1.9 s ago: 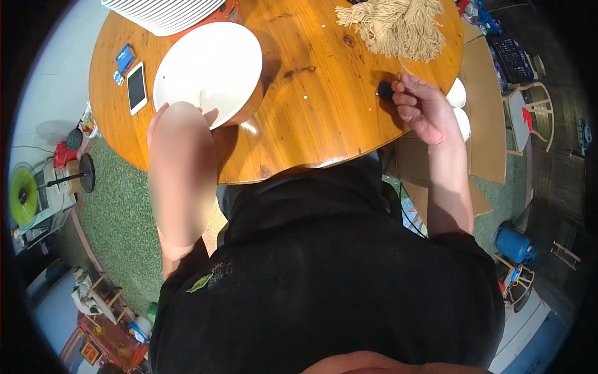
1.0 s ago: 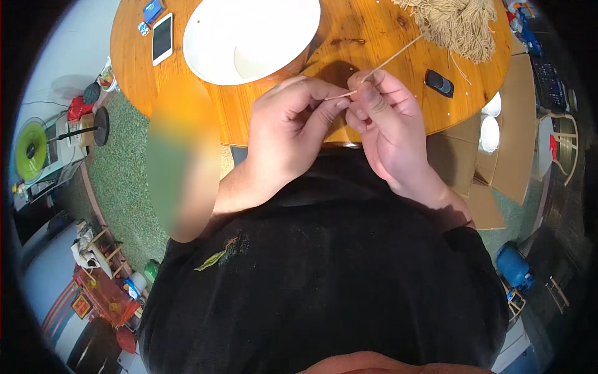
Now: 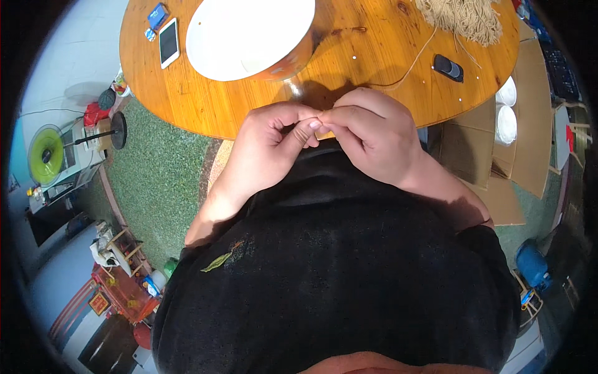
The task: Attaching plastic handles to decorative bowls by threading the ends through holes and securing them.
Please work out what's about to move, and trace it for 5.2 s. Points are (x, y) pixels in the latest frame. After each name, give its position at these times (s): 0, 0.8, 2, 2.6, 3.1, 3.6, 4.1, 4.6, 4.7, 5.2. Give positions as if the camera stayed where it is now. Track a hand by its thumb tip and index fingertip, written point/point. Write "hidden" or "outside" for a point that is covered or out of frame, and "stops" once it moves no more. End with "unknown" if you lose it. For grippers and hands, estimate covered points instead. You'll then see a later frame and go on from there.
white and orange paper bowl: (252, 33) (257, 16) (251, 35) (259, 32) (261, 32) (270, 33) (261, 34) (258, 43) (257, 41) (260, 38)
beige twine handle cord: (400, 82) (430, 57) (396, 67) (407, 72) (406, 73) (408, 70) (406, 68) (391, 64) (393, 65) (396, 66)
left hand: (319, 123)/(324, 123) (317, 55)/(293, 22) (308, 72)/(279, 78) (298, 76)/(293, 52) (301, 75)/(302, 53) (305, 71)/(314, 58) (305, 68)/(305, 62) (290, 57)/(295, 54) (285, 53)/(294, 48) (303, 57)/(308, 54)
right hand: (332, 122)/(328, 118) (371, 81)/(378, 80) (318, 96)/(324, 91) (328, 80)/(339, 78) (328, 75)/(340, 71) (331, 72)/(342, 68) (328, 70)/(329, 66) (324, 89)/(330, 82) (325, 87)/(330, 79) (325, 84)/(327, 78)

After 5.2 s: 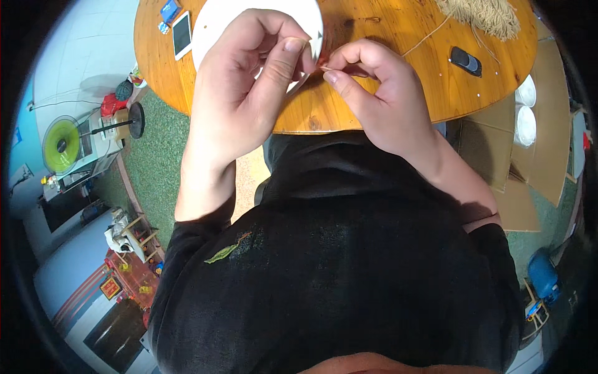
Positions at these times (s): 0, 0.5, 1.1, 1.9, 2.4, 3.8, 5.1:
white and orange paper bowl: (262, 30) (268, 30) (277, 39) (282, 43) (286, 45) (292, 58) (297, 48)
beige twine handle cord: (404, 54) (348, 69) (337, 48) (354, 60) (348, 37) (353, 61) (363, 60)
left hand: (299, 46)/(306, 43) (301, 46)/(313, 29) (315, 59)/(323, 39) (330, 49)/(333, 54) (334, 53)/(340, 52) (330, 87)/(335, 85) (352, 56)/(352, 53)
right hand: (330, 75)/(332, 69) (351, 74)/(349, 71) (351, 40)/(353, 27) (373, 52)/(376, 40) (348, 64)/(355, 55) (375, 79)/(386, 78) (370, 57)/(365, 55)

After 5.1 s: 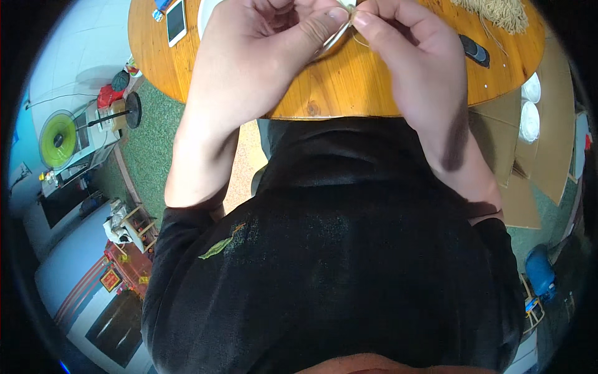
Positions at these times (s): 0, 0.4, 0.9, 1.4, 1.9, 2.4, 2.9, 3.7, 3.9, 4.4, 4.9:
white and orange paper bowl: (280, 11) (279, 11) (277, 8) (279, 9) (280, 8) (284, 11) (298, 8) (287, 9) (289, 9) (294, 16) (288, 14)
beige twine handle cord: (353, 23) (354, 15) (347, 15) (352, 18) (346, 22) (339, 26) (353, 23) (337, 27) (347, 40) stops
left hand: (341, 18)/(340, 16) (331, 30)/(330, 11) (356, 43)/(336, 25) (357, 49)/(344, 33) (333, 29)/(326, 25) (332, 22)/(327, 24) (300, 48)/(300, 43) (349, 36)/(343, 13) (342, 40)/(343, 21) (342, 42)/(342, 22) (327, 28)/(337, 11)
right hand: (361, 22)/(356, 20) (372, 19)/(348, 19) (376, 22)/(347, 18) (374, 26)/(350, 22) (369, 30)/(348, 21) (359, 34)/(359, 21) (376, 17)/(381, 15) (352, 21)/(349, 15) (356, 24)/(354, 16) (361, 15)/outside (353, 69)/(349, 60)

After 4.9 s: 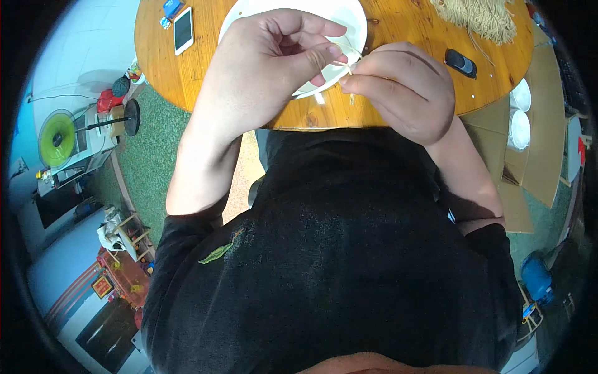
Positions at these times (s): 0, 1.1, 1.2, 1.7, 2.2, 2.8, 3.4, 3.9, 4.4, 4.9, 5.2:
white and orange paper bowl: (293, 36) (279, 47) (273, 56) (282, 52) (296, 54) (279, 64) (286, 61) (280, 58) (293, 48) (304, 32) (297, 37)
beige twine handle cord: (351, 64) (346, 30) (356, 29) (369, 35) (395, 65) (392, 61) (405, 84) (411, 75) (402, 90) (379, 84) (362, 104)
left hand: (329, 50)/(339, 34) (344, 36)/outside (353, 61)/(354, 6) (344, 55)/(365, 4) (349, 86)/(361, 50) (357, 84)/(356, 68) (347, 83)/(351, 74) (335, 74)/(336, 68) (320, 90)/(336, 66) (333, 111)/(338, 97) (324, 113)/(315, 105)
right hand: (352, 89)/(348, 81) (350, 51)/(342, 49) (353, 52)/(345, 55) (365, 64)/(350, 68) (383, 80)/(372, 82) (369, 84)/(373, 82) (357, 90)/(358, 88) (364, 100)/(376, 98) (371, 112)/(376, 104) (365, 111)/(407, 70) (370, 99)/(373, 94)

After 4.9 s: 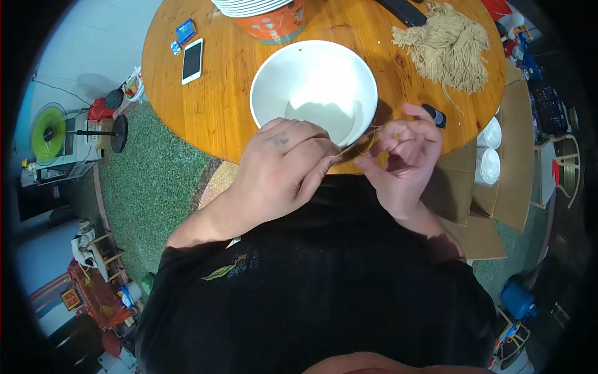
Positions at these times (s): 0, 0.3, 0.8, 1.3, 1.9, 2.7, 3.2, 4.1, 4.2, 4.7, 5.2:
white and orange paper bowl: (314, 96) (308, 98) (293, 93) (254, 100) (250, 83) (251, 85) (251, 85) (276, 89) (275, 91) (279, 81) (281, 78)
beige twine handle cord: (364, 140) (349, 154) (311, 160) (285, 125) (317, 82) (306, 76) (310, 84) (337, 66) (333, 68) (340, 88) (342, 91)
left hand: (328, 160)/(333, 150) (320, 161)/(314, 154) (274, 140)/(269, 135) (193, 88)/(193, 78) (288, 140)/(282, 122) (340, 143)/(338, 133) (315, 162)/(311, 158) (274, 131)/(269, 111) (298, 135)/(288, 99) (305, 118)/(306, 98) (305, 118)/(308, 96)
right hand: (351, 160)/(386, 129) (354, 150)/(357, 145) (334, 188)/(332, 177) (382, 187)/(375, 181) (407, 84)/(395, 94) (364, 117)/(330, 108) (329, 160)/(321, 140) (328, 116)/(330, 115) (330, 114)/(327, 112) (321, 117)/(327, 111) (323, 114)/(325, 110)

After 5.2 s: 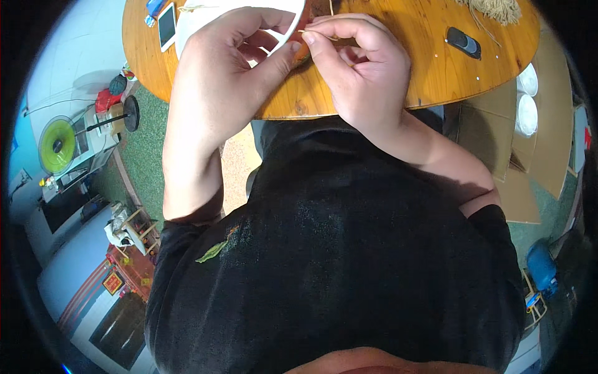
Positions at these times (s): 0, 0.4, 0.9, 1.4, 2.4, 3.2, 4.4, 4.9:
beige twine handle cord: (330, 7) (332, 5) outside outside (301, 27) (318, 23) (284, 17) (293, 15)
left hand: (286, 50)/(287, 23) (291, 46)/(297, 32) (288, 35)/(289, 32) (278, 31)/(286, 27) (286, 23)/(288, 23) (310, 34)/(316, 14) (295, 28)/(306, 28) (284, 9)/(287, 16)
right hand: (310, 41)/(311, 35) (308, 43)/(312, 35) (311, 45)/(315, 37) (345, 18)/(360, 19) (316, 34)/(334, 28) (344, 21)/(358, 18) (325, 32)/(323, 27) (343, 36)/(351, 39)

